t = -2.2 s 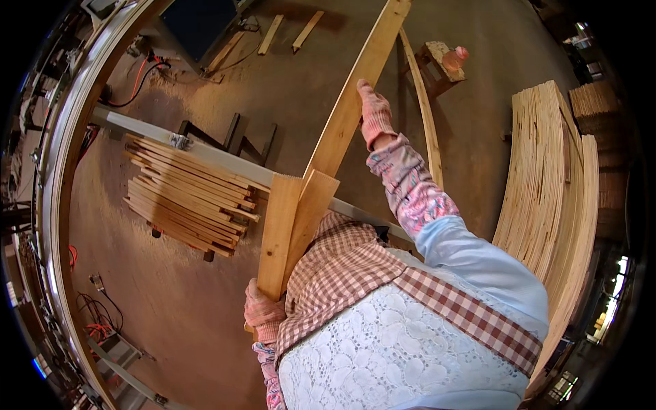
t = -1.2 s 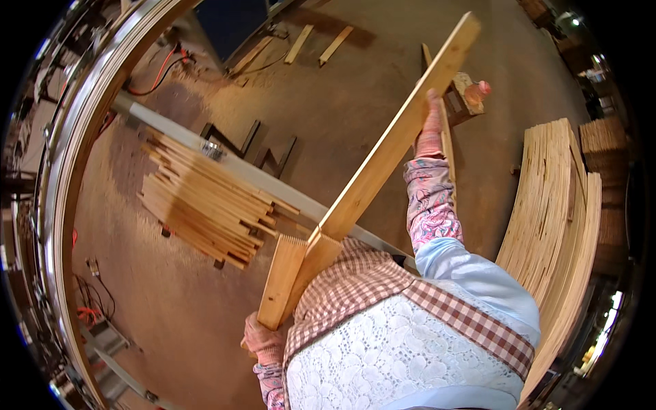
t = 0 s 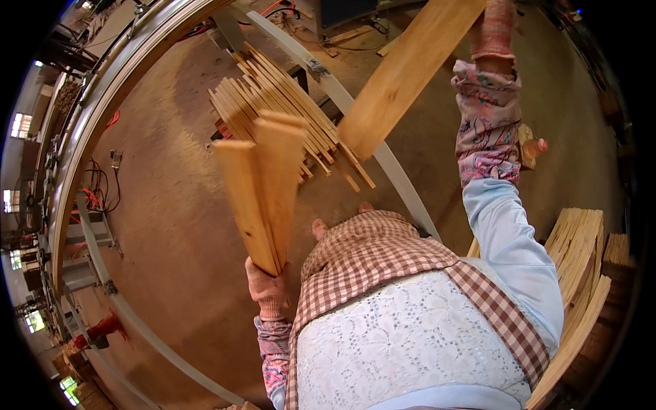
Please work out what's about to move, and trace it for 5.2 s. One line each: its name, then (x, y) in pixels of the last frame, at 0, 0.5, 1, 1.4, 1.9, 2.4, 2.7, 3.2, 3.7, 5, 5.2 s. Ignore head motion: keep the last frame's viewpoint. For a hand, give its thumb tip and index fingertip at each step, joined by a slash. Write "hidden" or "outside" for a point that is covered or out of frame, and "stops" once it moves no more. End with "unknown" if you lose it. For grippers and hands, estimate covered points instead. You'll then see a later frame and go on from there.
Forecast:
bunch of short wooden boards: (264, 190) (215, 164) (293, 179) (299, 169) (291, 164) (277, 147) (285, 141) (301, 124) (321, 108) (289, 129) (298, 133)
medium-length wooden board: (420, 56) (329, 106) (340, 141) (316, 143) (307, 154) (285, 131) (296, 137) (307, 119) (328, 101) (296, 123) (305, 127)
left hand: (285, 259)/(258, 249) (221, 153)/(232, 150) (283, 160)/(301, 159) (305, 167)/(310, 162) (296, 161)/(298, 160) (327, 146)/(291, 140) (322, 148)/(274, 148) (329, 141)/(291, 132) (353, 117)/(318, 115) (291, 139)/(290, 145) (294, 155)/(294, 152)
right hand: outside (314, 18)/(303, 21) (275, 92)/(271, 80) (273, 104)/(279, 96) (262, 120)/(268, 112) (261, 123)/(263, 101) (274, 128)/(274, 109) (287, 136)/(296, 98) (311, 107)/(313, 79) (297, 129)/(307, 106) (358, 135)/(357, 123)

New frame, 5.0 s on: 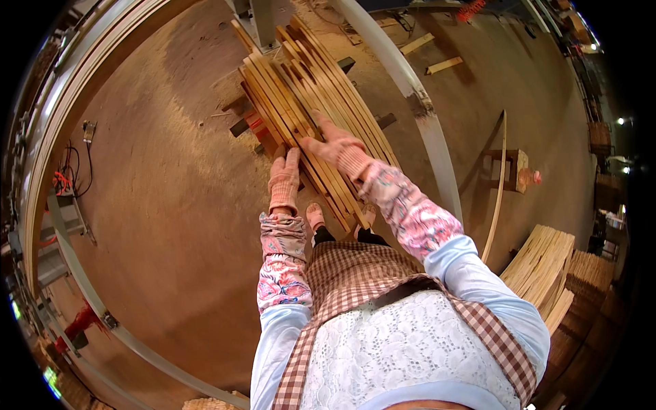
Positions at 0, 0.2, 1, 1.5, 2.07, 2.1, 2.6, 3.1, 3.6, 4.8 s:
medium-length wooden board: (305, 133) (317, 141) (317, 141) (317, 141) (317, 141) (317, 141) (317, 141) (317, 141) hidden hidden
long narrow wooden slat: (499, 195) (499, 195) (483, 254) (485, 252) (490, 252) (492, 252) (505, 247) (505, 232) (484, 270) hidden
left hand: (296, 150)/(290, 153) (296, 167)/(294, 161) (425, 266)/(427, 249) (439, 289)/(441, 274) (383, 306)/(382, 286) (382, 304)/(377, 284) (420, 293)/(424, 275) (398, 284)/(391, 263) (234, 281)/(226, 266) (63, 108)/(65, 113)
right hand: (309, 144)/(321, 113) (382, 166)/(380, 149) (468, 274)/(463, 272) (479, 247)/(470, 245) (473, 247)/(464, 247) (474, 253)/(465, 254) (455, 270)/(470, 254) (471, 269)/(475, 257) (268, 178)/(267, 160) (88, 84)/(100, 80)

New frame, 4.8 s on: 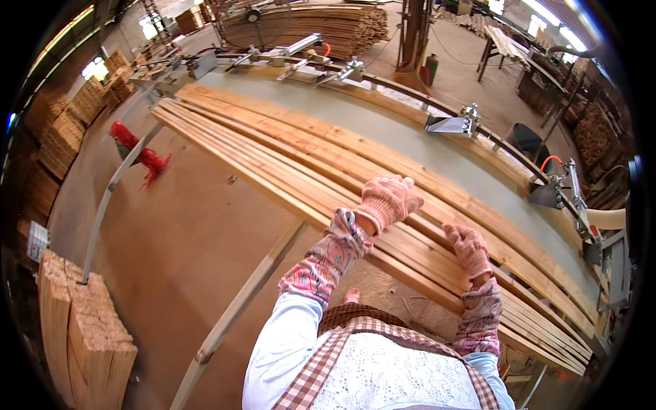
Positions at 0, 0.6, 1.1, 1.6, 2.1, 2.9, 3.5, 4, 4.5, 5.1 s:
long wooden plank: (369, 199) (356, 199) hidden hidden hidden hidden hidden hidden hidden hidden
long wooden plank: (371, 176) (365, 173) (348, 189) (341, 194) hidden hidden hidden hidden hidden hidden
long wooden plank: (379, 156) (379, 156) (379, 156) (379, 156) (355, 177) (340, 181) hidden hidden hidden hidden
long wooden plank: hidden hidden (367, 93) (367, 93) (367, 93) (357, 156) (340, 175) (340, 183) (491, 258) (499, 268)
left hand: (421, 202)/(406, 188) (420, 206)/(414, 190) (416, 213)/(405, 209) (417, 209)/(399, 207) (416, 209)/(409, 194) (418, 206)/(417, 179) (428, 191)/(404, 188) (413, 203)/(390, 204) (377, 200)/(390, 198) (364, 204)/(386, 189)
right hand: (448, 228)/(447, 231) (453, 220)/(457, 209) (449, 222)/(449, 223) (464, 206)/(464, 202) (447, 226)/(449, 219) (470, 215)/(475, 211) (476, 211)/(470, 226) (455, 233)/(456, 242) (449, 230)/(449, 233) (455, 224)/(454, 224)

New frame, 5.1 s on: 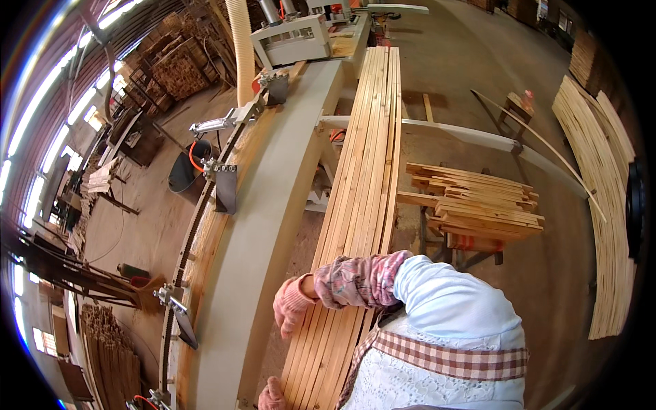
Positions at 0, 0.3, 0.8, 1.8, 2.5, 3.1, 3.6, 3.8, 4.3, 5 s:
long wooden plank: (210, 241) (210, 241) (210, 241) (302, 201) (298, 220) (303, 234) (309, 230) (311, 232) (312, 233) (311, 239)
left hand: (293, 397)/(270, 381) (287, 397)/(280, 382) (310, 345)/(308, 325) (307, 338)/(306, 323) (267, 356)/(249, 352) (252, 373)/(250, 377) (275, 374)/(270, 369) (284, 376)/(271, 367) (294, 386)/(269, 367) (279, 379)/(268, 366)
right hand: (287, 332)/(286, 319) (345, 183)/(354, 154) (346, 200)/(350, 172) (291, 295)/(275, 282) (283, 312)/(275, 298) (259, 317)/(275, 306) (280, 317)/(291, 304) (274, 318)/(290, 300) (279, 312)/(289, 297) (288, 311)/(289, 304)

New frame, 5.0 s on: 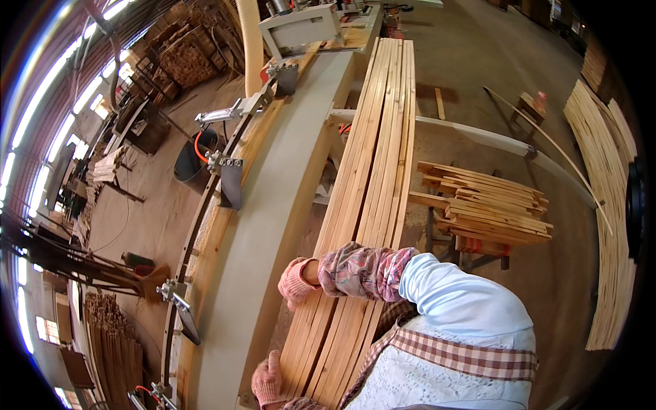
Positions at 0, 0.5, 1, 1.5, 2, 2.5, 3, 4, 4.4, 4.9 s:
long wooden plank: (216, 232) (288, 244) (314, 227) (321, 222) (318, 227) (320, 227) hidden hidden hidden hidden
left hand: (282, 368)/(271, 354) (276, 350)/(260, 350) (270, 352)/(256, 357) (275, 363)/(272, 356) (268, 360)/(266, 354) (265, 357)/(263, 355) (265, 350)/(270, 358) stops
right hand: (296, 302)/(297, 295) (275, 316)/(262, 303) (267, 317)/(273, 302) (274, 313)/(294, 296) (276, 309)/(285, 298) (279, 307)/(282, 302) stops

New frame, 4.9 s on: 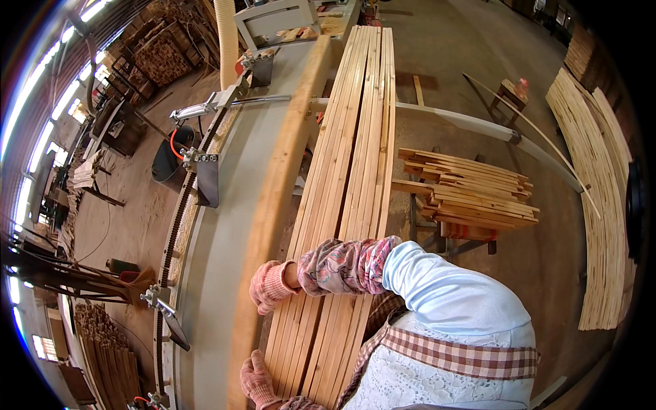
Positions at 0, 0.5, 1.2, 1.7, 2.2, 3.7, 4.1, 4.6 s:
long wooden plank: (269, 215) (280, 220) (290, 218) (292, 218) (292, 221) (253, 403) (256, 402) hidden
long wooden plank: hidden hidden hidden hidden (177, 401) (177, 401) (177, 401) (243, 382)
left hand: (255, 355)/(261, 364) (254, 356)/(263, 370) (259, 356)/(231, 356) (253, 358)/(252, 361) (251, 353)/(258, 363) (242, 348)/(250, 360) (250, 344)/(251, 355) (250, 342)/(227, 345)
right hand: (262, 312)/(267, 305) (262, 313)/(266, 305) (255, 318)/(257, 300) (249, 312)/(263, 298) (252, 311)/(273, 293) (264, 284)/(269, 278) (262, 281)/(268, 269) (256, 284)/(241, 273)

